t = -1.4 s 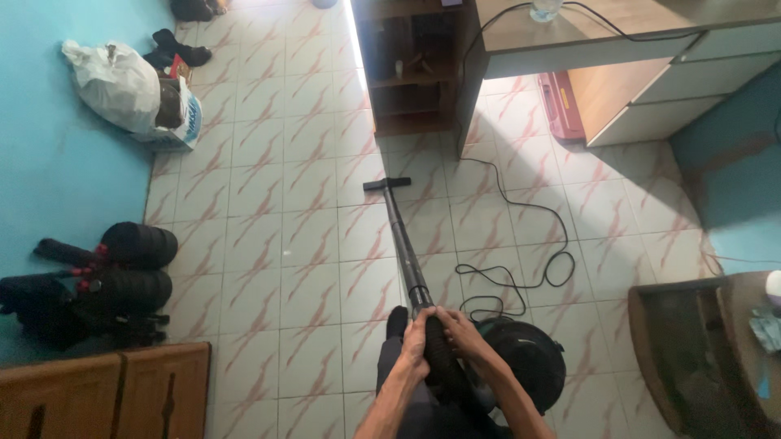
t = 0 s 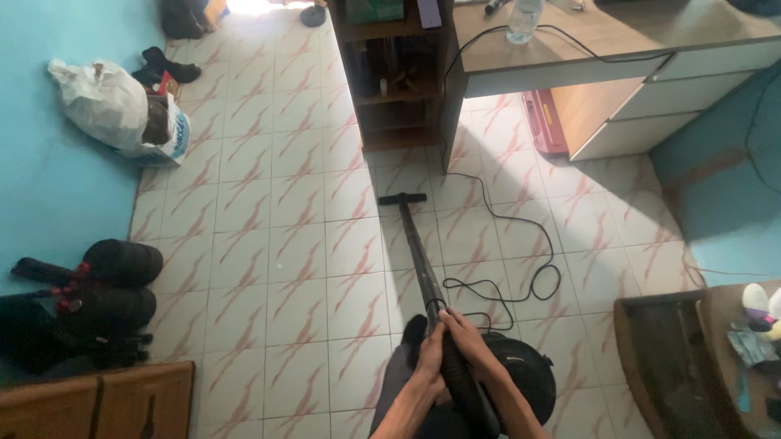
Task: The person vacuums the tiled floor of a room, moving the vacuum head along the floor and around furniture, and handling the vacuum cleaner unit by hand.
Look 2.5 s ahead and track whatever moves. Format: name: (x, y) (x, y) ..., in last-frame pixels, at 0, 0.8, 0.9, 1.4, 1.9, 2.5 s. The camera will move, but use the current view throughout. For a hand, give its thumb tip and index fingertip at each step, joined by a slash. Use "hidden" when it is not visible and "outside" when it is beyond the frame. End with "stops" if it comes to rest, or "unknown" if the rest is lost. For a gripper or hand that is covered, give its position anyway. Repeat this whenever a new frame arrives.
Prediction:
black vacuum wand with floor head and hose: (427, 280) (409, 220) (410, 219) (417, 220) (421, 243) (439, 297)
left hand: (442, 322)/(455, 326) (418, 258)/(430, 261) (420, 257)/(432, 259) (431, 258)/(442, 262) (436, 280)/(448, 283) (452, 334)/(466, 338)
right hand: (444, 313)/(445, 310) (420, 248)/(426, 249) (420, 246)/(426, 246) (434, 249)/(431, 246) (439, 274)/(438, 267) (455, 328)/(449, 319)

